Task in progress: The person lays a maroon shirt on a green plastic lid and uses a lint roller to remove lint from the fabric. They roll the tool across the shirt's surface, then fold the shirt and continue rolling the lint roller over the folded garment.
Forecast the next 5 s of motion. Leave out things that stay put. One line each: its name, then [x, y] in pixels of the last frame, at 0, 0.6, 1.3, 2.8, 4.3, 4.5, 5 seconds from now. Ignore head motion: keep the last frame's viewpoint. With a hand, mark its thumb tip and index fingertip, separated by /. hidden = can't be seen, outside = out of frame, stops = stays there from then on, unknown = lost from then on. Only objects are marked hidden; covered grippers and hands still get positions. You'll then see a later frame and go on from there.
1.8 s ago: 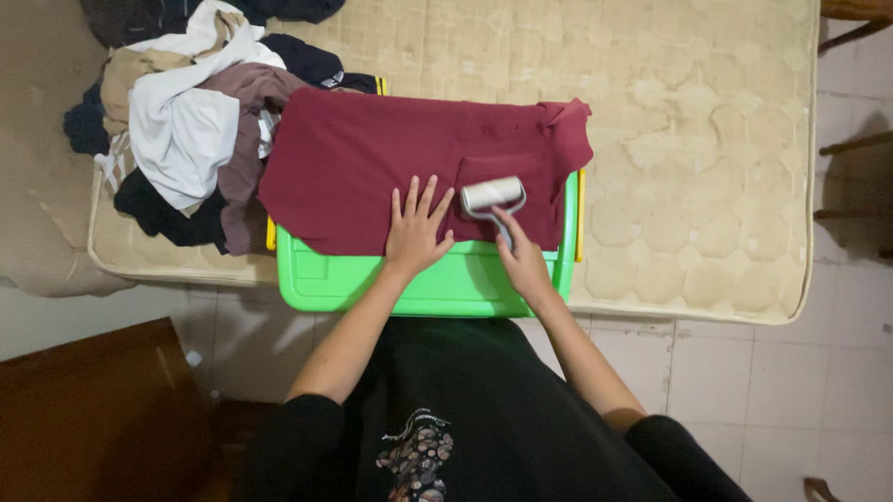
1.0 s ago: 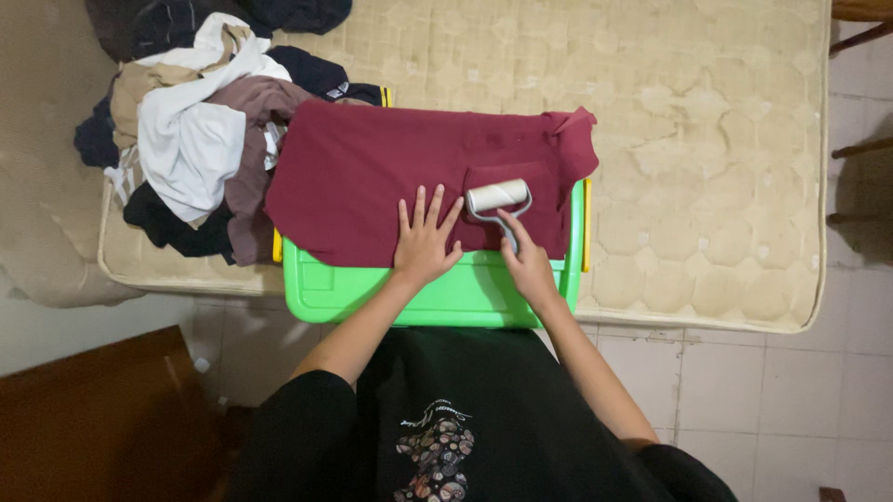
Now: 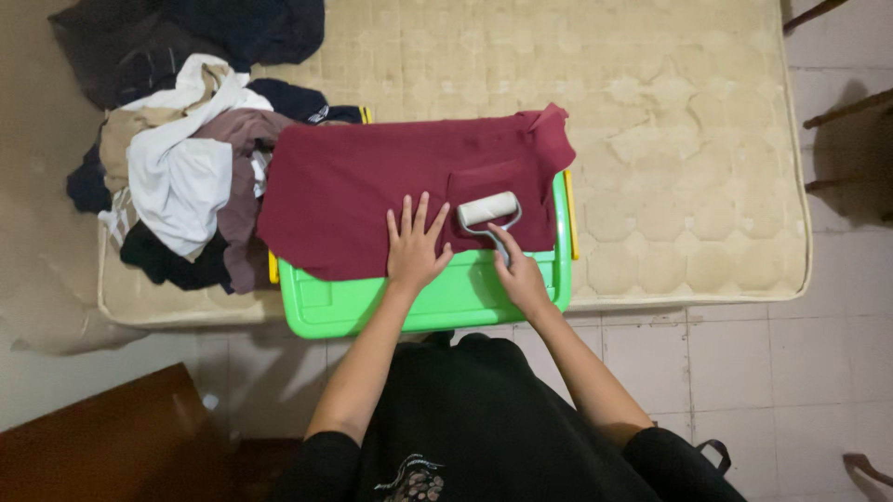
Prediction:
lint roller with grey handle: [491, 223] [481, 232] [490, 253] [488, 237] [492, 170] [497, 155] [496, 170]
right hand: [495, 255]/[492, 224] [490, 248]/[486, 219] [504, 275]/[499, 247] [503, 262]/[497, 232] [502, 214]/[535, 166] [501, 190]/[532, 142] [502, 261]/[500, 228]

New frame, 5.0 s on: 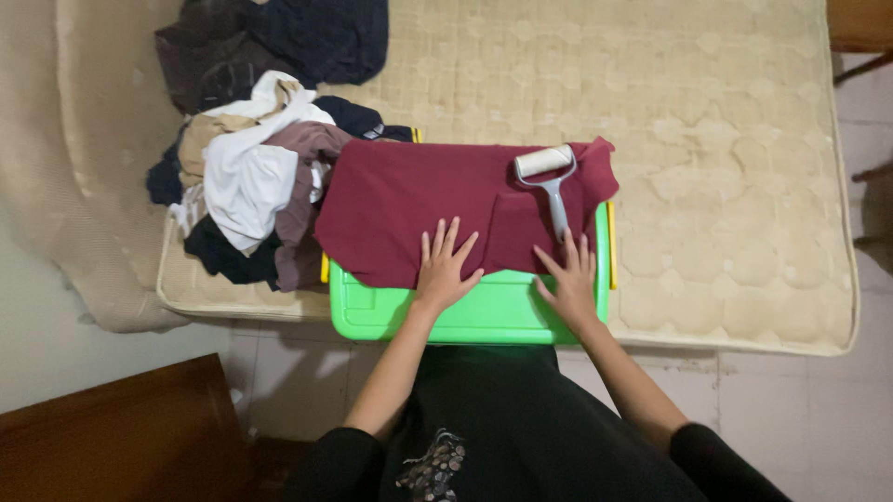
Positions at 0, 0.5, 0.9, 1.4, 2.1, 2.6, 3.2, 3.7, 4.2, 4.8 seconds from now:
left hand: [481, 270]/[473, 230] [451, 273]/[433, 234] [425, 276]/[398, 234] [426, 276]/[399, 234] [427, 277]/[398, 234] [353, 256]/[334, 235] [339, 273]/[323, 257] [320, 285]/[311, 269] [317, 293]/[304, 278] [364, 281]/[344, 260]
right hand: [536, 281]/[537, 247] [533, 286]/[537, 253] [566, 283]/[541, 255] [573, 279]/[547, 253] [577, 279]/[552, 253] [587, 278]/[560, 250] [593, 295]/[564, 264] [585, 315]/[556, 282] [574, 324]/[546, 292] [556, 317]/[541, 291]

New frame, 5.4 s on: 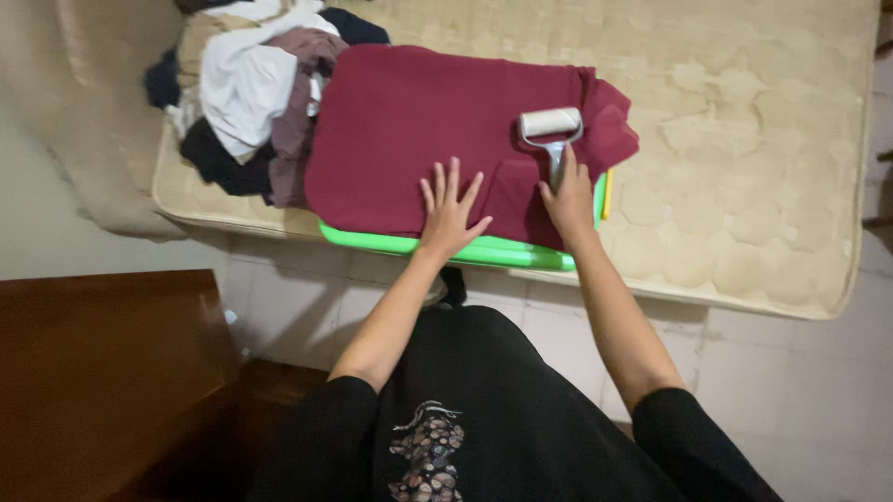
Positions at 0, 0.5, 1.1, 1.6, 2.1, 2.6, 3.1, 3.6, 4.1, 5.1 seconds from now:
lint roller with grey handle: [553, 141] [530, 215] [519, 211] [514, 199] [517, 212] [521, 193] [524, 202] [522, 226] [521, 206] [526, 204]
left hand: [490, 215]/[477, 167] [486, 198]/[471, 145] [478, 224]/[474, 185] [473, 222]/[471, 182] [475, 224]/[482, 187] stops
right hand: [542, 186]/[569, 143] [539, 261]/[543, 224] [521, 250]/[526, 213] [518, 236]/[522, 201] [520, 260]/[526, 223] [521, 237]/[528, 202] [516, 234]/[526, 207] [522, 255]/[524, 228] [523, 233]/[523, 207] [528, 233]/[528, 206]

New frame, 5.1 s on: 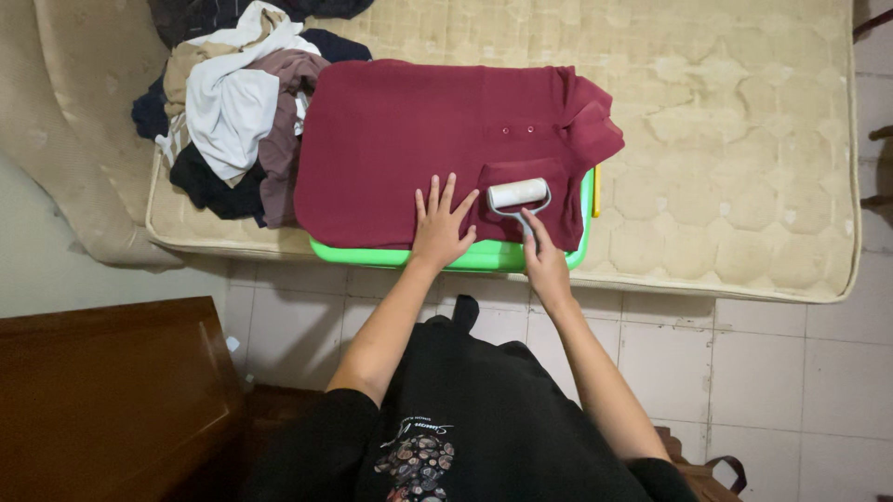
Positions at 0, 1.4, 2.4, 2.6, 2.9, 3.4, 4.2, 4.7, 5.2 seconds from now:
lint roller with grey handle: [520, 209] [516, 207] [535, 219] [537, 243] [532, 236] [534, 243] [486, 163] [476, 127] [464, 97]
left hand: [474, 231]/[475, 190] [471, 227]/[474, 187] [468, 229]/[473, 190] [469, 230]/[472, 190] [468, 229]/[471, 190] [469, 227]/[468, 193] [483, 241]/[478, 215] [444, 170]/[462, 157] [422, 114]/[443, 117]
right hand: [526, 237]/[526, 209] [525, 235]/[525, 210] [539, 236]/[539, 213] [547, 264]/[545, 237] [543, 254]/[541, 231] [548, 263]/[549, 237] [502, 213]/[521, 184] [502, 153]/[528, 148] [508, 121]/[510, 100]

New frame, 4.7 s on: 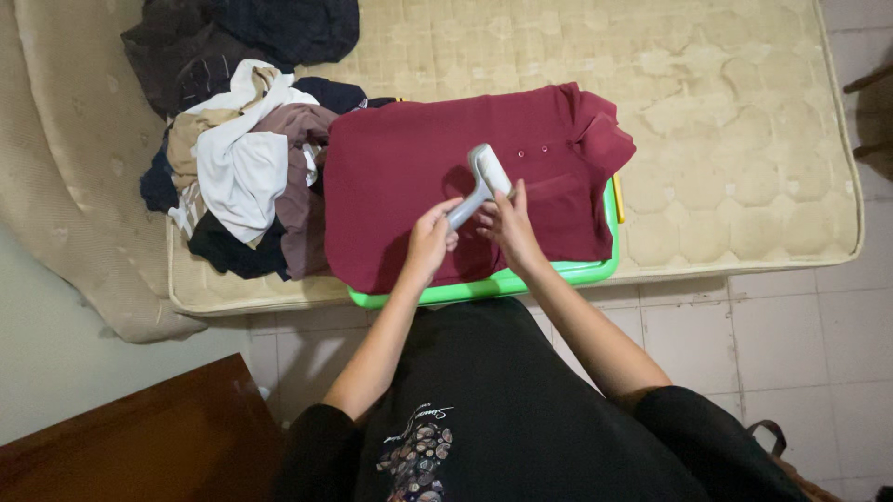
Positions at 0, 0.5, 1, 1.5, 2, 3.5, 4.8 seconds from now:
lint roller with grey handle: [479, 190] [464, 160] [459, 141] [441, 167] stops
left hand: [446, 217]/[462, 202] [417, 167]/[437, 166] [418, 150]/[423, 143] [383, 250]/[370, 225] [375, 294]/[367, 263] [369, 308]/[356, 293] [348, 296]/[355, 281]
right hand: [499, 193]/[523, 182] [500, 160]/[498, 139] [492, 146]/[496, 128] [566, 236]/[556, 216] [579, 254]/[565, 235] [581, 283]/[571, 267] [596, 268]/[582, 256]

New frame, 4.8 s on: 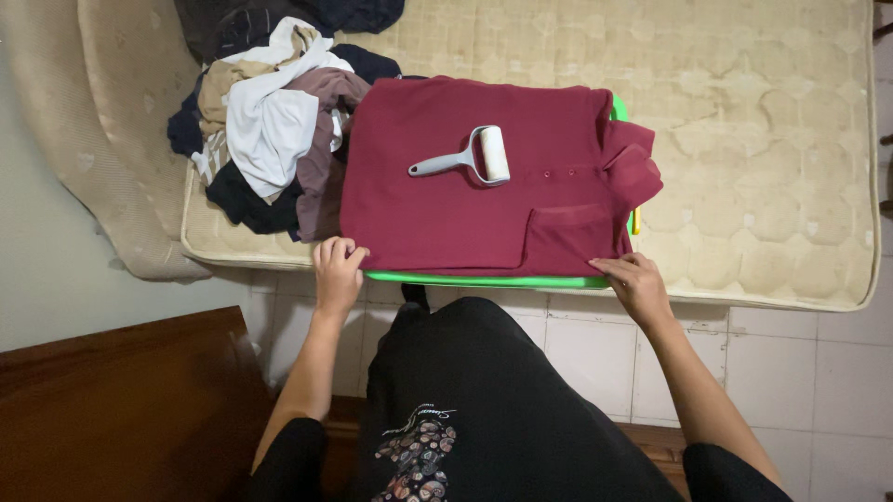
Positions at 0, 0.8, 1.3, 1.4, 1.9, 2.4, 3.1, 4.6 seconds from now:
maroon polo shirt: [491, 177] [490, 162] [487, 162] [487, 163] [494, 158] stops
left hand: [356, 267]/[365, 254] [347, 240]/[350, 228] [343, 206]/[348, 208] [354, 206]/[349, 207] [377, 239]/[365, 214] [363, 193]/[360, 200] [364, 193]/[351, 193] [429, 220]/[405, 185]
right hand: [607, 277]/[595, 262] [610, 229]/[607, 219] [593, 191]/[594, 180] [593, 189]/[593, 178] [598, 183]/[598, 176] [601, 181]/[601, 171] [597, 186]/[596, 179] [550, 213]/[554, 186]

